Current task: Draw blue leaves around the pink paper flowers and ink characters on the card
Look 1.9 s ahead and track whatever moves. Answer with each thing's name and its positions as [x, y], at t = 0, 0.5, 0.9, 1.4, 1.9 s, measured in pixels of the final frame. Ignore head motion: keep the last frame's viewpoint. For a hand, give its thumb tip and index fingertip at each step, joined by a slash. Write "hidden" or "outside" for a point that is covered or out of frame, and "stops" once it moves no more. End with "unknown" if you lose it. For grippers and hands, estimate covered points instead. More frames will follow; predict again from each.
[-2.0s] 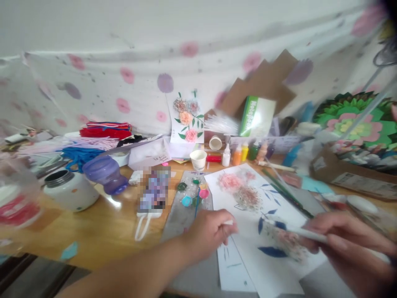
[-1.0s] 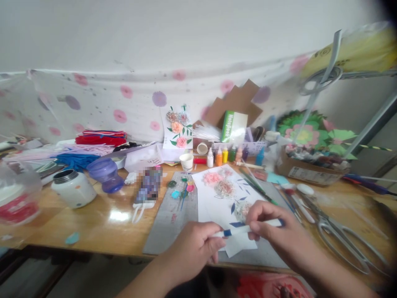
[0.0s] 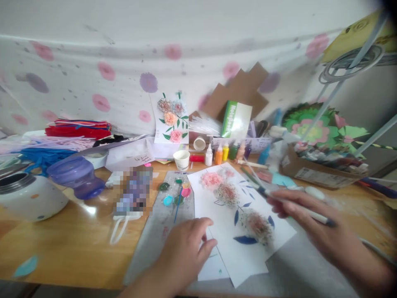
white marker pen with blue ends: [298, 209] [286, 216] [285, 218] [290, 212] [281, 218]
left hand: [214, 247]/[215, 231] [237, 264]/[240, 270] [208, 275]/[224, 263] [174, 256]/[179, 250] [166, 234]/[169, 225]
right hand: [280, 207]/[271, 202] [280, 216]/[272, 215] [280, 221]/[273, 218] [282, 215]/[281, 215] [273, 218]/[264, 212]

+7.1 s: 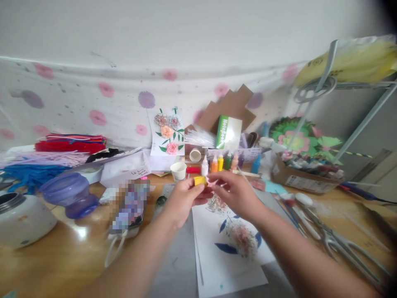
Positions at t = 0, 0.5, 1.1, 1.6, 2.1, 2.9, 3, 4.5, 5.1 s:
white marker pen with blue ends: [270, 226] [257, 217] stops
small yellow paper square: [200, 180] [202, 192] [210, 188] [208, 192] [205, 189] [206, 187] stops
left hand: [208, 185]/[208, 184] [214, 195]/[211, 191] [205, 185]/[207, 187] [209, 191]/[205, 190] [201, 189]/[200, 190] [196, 185]/[199, 181] [194, 183]/[198, 179] [201, 188]/[200, 184] [202, 188]/[200, 182]
right hand: [216, 188]/[208, 183] [209, 192]/[202, 190] [214, 190]/[217, 188] [211, 192]/[213, 192] [210, 190]/[210, 189] [216, 188]/[211, 183] [217, 186]/[212, 180] [213, 185]/[213, 179] [210, 189]/[211, 185]

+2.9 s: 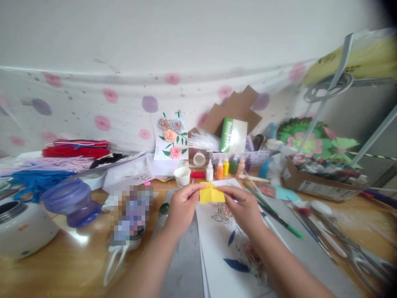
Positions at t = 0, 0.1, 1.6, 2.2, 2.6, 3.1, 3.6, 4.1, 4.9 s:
small yellow paper square: [212, 194] [211, 191] [212, 192] [210, 191] [209, 190] [210, 190] [208, 191] [204, 189] [205, 195]
left hand: [201, 191]/[204, 187] [199, 190]/[203, 185] [207, 195]/[206, 190] [208, 195]/[205, 189] [207, 195]/[203, 188] [208, 194]/[203, 188] [207, 193]/[201, 189] [207, 192]/[201, 189] [205, 190]/[198, 193]
right hand: [223, 195]/[217, 189] [224, 193]/[218, 187] [220, 192]/[219, 185] [217, 197]/[217, 192] [214, 201]/[215, 191] [214, 201]/[216, 192] [210, 202]/[212, 192] [215, 198]/[210, 194] [216, 201]/[208, 200]

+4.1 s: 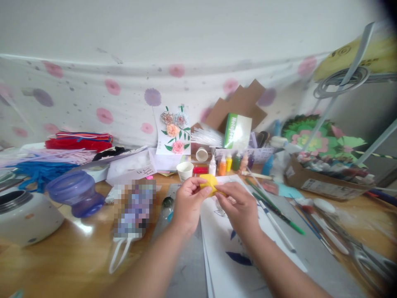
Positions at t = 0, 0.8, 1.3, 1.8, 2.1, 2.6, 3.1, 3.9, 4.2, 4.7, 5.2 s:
small yellow paper square: [208, 184] [210, 189] [208, 193] [210, 196] [209, 197] [215, 188] [216, 187] [218, 186] [216, 187] [215, 189] [209, 196]
left hand: [211, 187]/[205, 183] [209, 184]/[202, 187] [210, 186]/[204, 181] [212, 186]/[212, 185] [211, 185]/[212, 186] [208, 183]/[208, 181] [210, 188]/[210, 184] [216, 191]/[215, 186] [215, 192]/[214, 191] [213, 191]/[210, 186] [210, 186]/[208, 193]
right hand: [220, 193]/[214, 188] [220, 196]/[213, 194] [220, 197]/[213, 194] [219, 194]/[219, 195] [218, 194]/[218, 189] [227, 190]/[227, 190] [227, 191]/[227, 190] [226, 189]/[225, 191] [222, 191]/[222, 192] [218, 191]/[220, 193] [214, 191]/[215, 199]

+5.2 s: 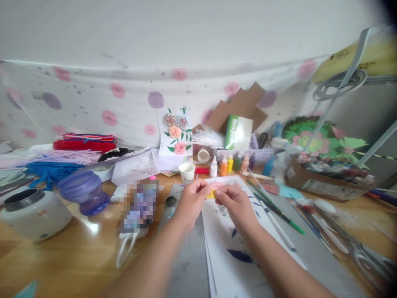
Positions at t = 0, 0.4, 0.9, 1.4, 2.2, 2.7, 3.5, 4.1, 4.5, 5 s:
small yellow paper square: [211, 195] [216, 190] [215, 187] [216, 186] [213, 191] [215, 187] [218, 187] [215, 188] [218, 192] [210, 182]
left hand: [212, 186]/[210, 192] [213, 188]/[210, 198] [212, 185]/[211, 194] [212, 183]/[211, 185] [213, 187]/[210, 182] [212, 187]/[205, 179] [213, 187]/[205, 174] [212, 188]/[210, 183] [215, 191]/[214, 187] [209, 184]/[205, 180]
right hand: [215, 190]/[216, 198] [218, 187]/[218, 193] [219, 185]/[223, 194] [222, 188]/[222, 191] [220, 191]/[217, 188] [228, 188]/[223, 175] [226, 184]/[233, 178] [228, 183]/[226, 175] [228, 186]/[229, 184] [217, 193]/[221, 188]

